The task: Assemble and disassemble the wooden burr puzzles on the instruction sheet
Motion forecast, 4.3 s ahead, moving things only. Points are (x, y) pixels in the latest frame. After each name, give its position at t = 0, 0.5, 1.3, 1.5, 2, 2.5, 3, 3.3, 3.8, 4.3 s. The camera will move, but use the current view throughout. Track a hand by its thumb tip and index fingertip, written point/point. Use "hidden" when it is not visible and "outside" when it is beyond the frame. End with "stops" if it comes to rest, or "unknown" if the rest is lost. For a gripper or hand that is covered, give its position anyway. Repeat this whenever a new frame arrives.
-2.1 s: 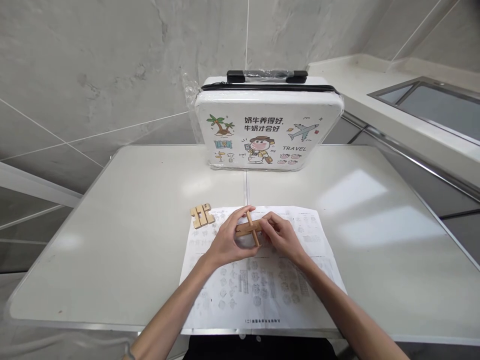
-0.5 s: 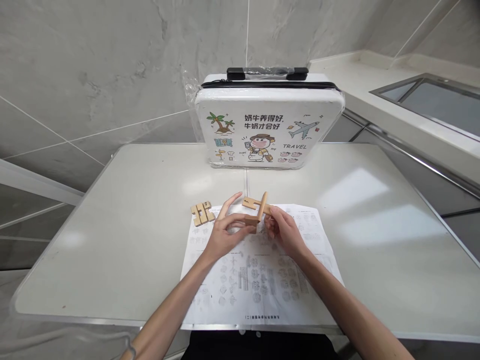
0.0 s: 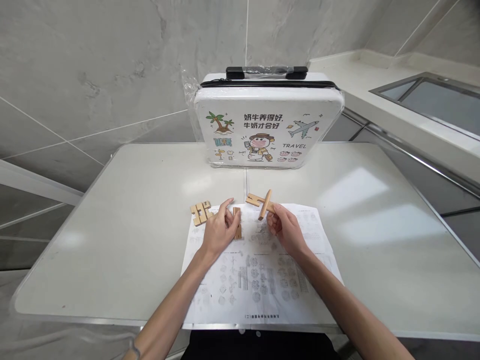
flat wooden piece with oval slot: (265, 205) (260, 210) (258, 212) (254, 217) (258, 224) (261, 225) (263, 225) (267, 224) (270, 223) (259, 219)
flat wooden piece with C-shaped notch: (238, 224) (240, 229) (229, 213) (225, 209) stops
flat wooden piece with C-shaped notch: (258, 202) (253, 209) (251, 211) (249, 216) (250, 220) (250, 221) (249, 220) (250, 218) (250, 217) (249, 207)
left hand: (240, 212)/(235, 200) (241, 214)/(240, 212) (231, 207)/(237, 203) (239, 210)/(244, 212) (240, 213)/(246, 216) (240, 213)/(246, 215) (240, 212)/(245, 214) (240, 212)/(245, 215) (239, 210)/(245, 213) (242, 212)/(239, 214)
right hand: (274, 203)/(272, 221) (269, 207)/(268, 224) (268, 210)/(268, 227) (264, 215)/(262, 229) (267, 222)/(252, 214) (267, 224)/(257, 218) (269, 222)/(256, 215) (267, 222)/(260, 217) (269, 216)/(261, 215) (262, 215)/(257, 218)

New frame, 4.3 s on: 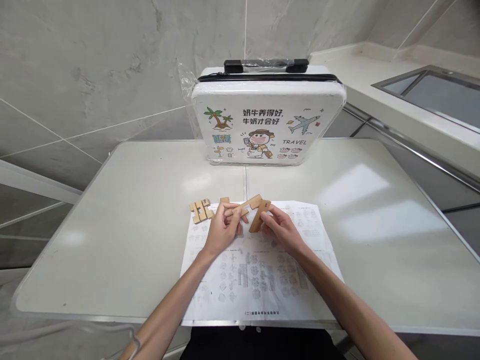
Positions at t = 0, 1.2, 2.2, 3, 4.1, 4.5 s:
flat wooden piece with oval slot: (259, 217) (258, 216) (259, 214) (258, 217) (240, 216) (235, 209)
flat wooden piece with C-shaped notch: (248, 205) (242, 214) (244, 215) (249, 221) hidden hidden
left hand: (241, 209)/(238, 211) (250, 226)/(244, 195) (252, 226)/(245, 198) (259, 237)/(257, 204) (248, 223)/(249, 204) (240, 215)/(242, 197)
right hand: (261, 213)/(257, 216) (257, 215)/(256, 215) (261, 214)/(262, 207) (259, 215)/(259, 208) (252, 225)/(243, 215) (252, 226)/(242, 213)

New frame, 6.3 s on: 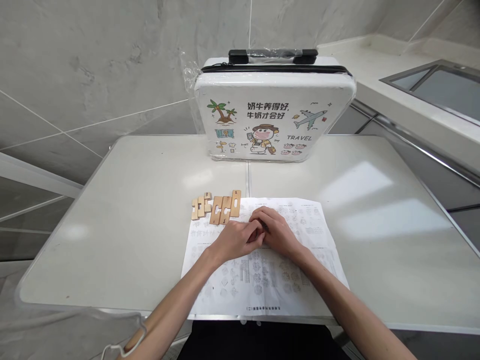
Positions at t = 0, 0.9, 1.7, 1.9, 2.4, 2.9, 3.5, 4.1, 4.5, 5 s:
thick notched wooden block: (195, 209) (195, 209) hidden hidden hidden hidden (257, 257) (249, 257) (249, 253) hidden
thick notched wooden block: (201, 207) (201, 207) (201, 206) (200, 206) (223, 223) (267, 264) (267, 257) (267, 257) (267, 257) (272, 260)
thick notched wooden block: (208, 202) (208, 202) (208, 202) (207, 203) (231, 221) (277, 263) (277, 260) (295, 259) (296, 260) (294, 266)
left hand: (261, 235)/(257, 236) (261, 234)/(258, 236) (217, 211)/(210, 192) (216, 210)/(207, 192) (244, 238)/(234, 204) (290, 286)/(292, 245) (264, 280)/(266, 245) (262, 279)/(255, 241) (260, 273)/(258, 239) (275, 277)/(281, 247)
right hand: (263, 227)/(251, 225) (261, 225)/(252, 226) (260, 221)/(252, 224) (260, 221)/(252, 224) (261, 220)/(253, 222) (298, 257)/(292, 253) (276, 273)/(277, 244) (297, 270)/(291, 239) (297, 267)/(291, 242) (301, 276)/(292, 254)

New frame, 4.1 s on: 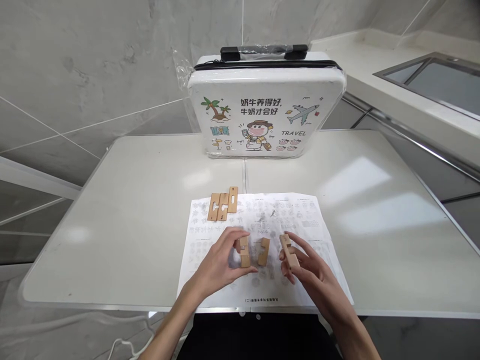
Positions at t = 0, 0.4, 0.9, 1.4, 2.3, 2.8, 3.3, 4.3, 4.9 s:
thick notched wooden block: (245, 251) (246, 248) hidden hidden hidden (247, 240) stops
thick notched wooden block: (263, 251) (263, 251) (268, 253) (271, 254) (270, 266) (269, 272) (266, 267) (264, 253) (234, 253)
thick notched wooden block: (289, 251) (289, 252) (287, 258) (276, 265) (273, 266) (272, 272) (267, 272) (260, 254) (244, 256)
left hand: (258, 272)/(251, 235) (257, 267)/(254, 234) (271, 269)/(276, 241) (277, 278)/(273, 243) (287, 298)/(275, 249) (283, 309)/(277, 257) (283, 304)/(271, 249) (262, 266)/(268, 248) (240, 258)/(245, 250)
right hand: (291, 262)/(286, 233) (291, 259)/(287, 236) (296, 267)/(287, 247) (286, 273)/(281, 261) (286, 275)/(281, 268) (286, 278)/(280, 271) (285, 285)/(271, 288) (265, 270)/(266, 266) (244, 273)/(245, 271)

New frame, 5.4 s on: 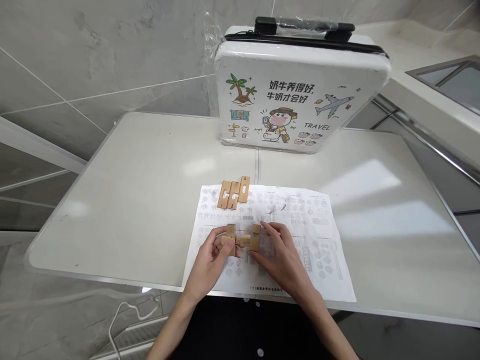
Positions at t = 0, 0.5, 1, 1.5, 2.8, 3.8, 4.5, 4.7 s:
flat wooden piece with C-shaped notch: (224, 194) (224, 194) (224, 194) (224, 194) (224, 194) (224, 194) (230, 207) (232, 211)
thick notched wooden block: (256, 237) (252, 260) (262, 264) (264, 264) (326, 200) (325, 195) stops
thick notched wooden block: (231, 240) (246, 265) (260, 273) (264, 270) (326, 199) (325, 194) stops
thick notched wooden block: (241, 240) (247, 252) (262, 265) (263, 257) (327, 202) (326, 196) stops
left hand: (234, 238)/(234, 232) (240, 245)/(249, 235) (278, 292)/(268, 251) (281, 297)/(270, 244) (247, 240)/(250, 239) (243, 231)/(245, 223) (246, 206)/(247, 176) (246, 212)/(248, 181)
right hand: (254, 249)/(259, 223) (258, 262)/(252, 248) (267, 272)/(262, 257) (273, 263)/(263, 262) (329, 201)/(323, 221) (294, 246)/(299, 263) (298, 242)/(296, 251) (298, 242)/(296, 251)

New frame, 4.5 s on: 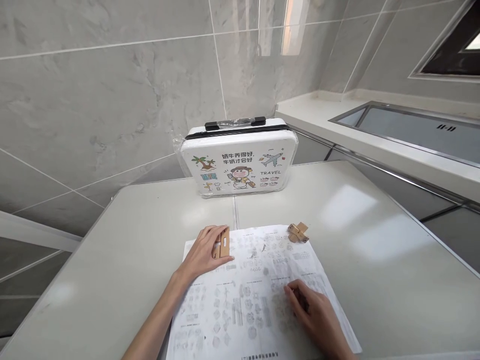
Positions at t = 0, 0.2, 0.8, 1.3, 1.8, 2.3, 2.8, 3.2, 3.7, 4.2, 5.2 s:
flat wooden piece with oval slot: (225, 243) (225, 248) (242, 281) (243, 285) (267, 286) (266, 295) (253, 328) (266, 318) (270, 329) (255, 334) (213, 296)
flat wooden piece with C-shaped notch: (213, 264) (216, 268) (223, 279) (222, 271) (224, 268) (219, 275) stops
flat wooden piece with C-shaped notch: (217, 247) (218, 251) (232, 279) (232, 279) (239, 277) (244, 295) (251, 315) (240, 316) (242, 325) (247, 331) (211, 300)
left hand: (232, 258)/(228, 227) (232, 264)/(229, 233) (236, 293)/(233, 273) (230, 288)/(228, 282) (236, 286)/(234, 283) (235, 296)/(237, 317) (239, 310)/(239, 331) (232, 311)/(236, 332) (235, 318)/(236, 342) (246, 323)/(246, 350) (207, 305)/(216, 310)
right hand: (285, 290)/(288, 301) (285, 290)/(288, 300) (271, 296)/(268, 289) (250, 299)/(242, 267) (270, 304)/(269, 269) (267, 325)/(269, 274) outside/(252, 294) (278, 352)/(264, 281) outside/(262, 289) outside/(248, 296) (240, 310)/(241, 268)

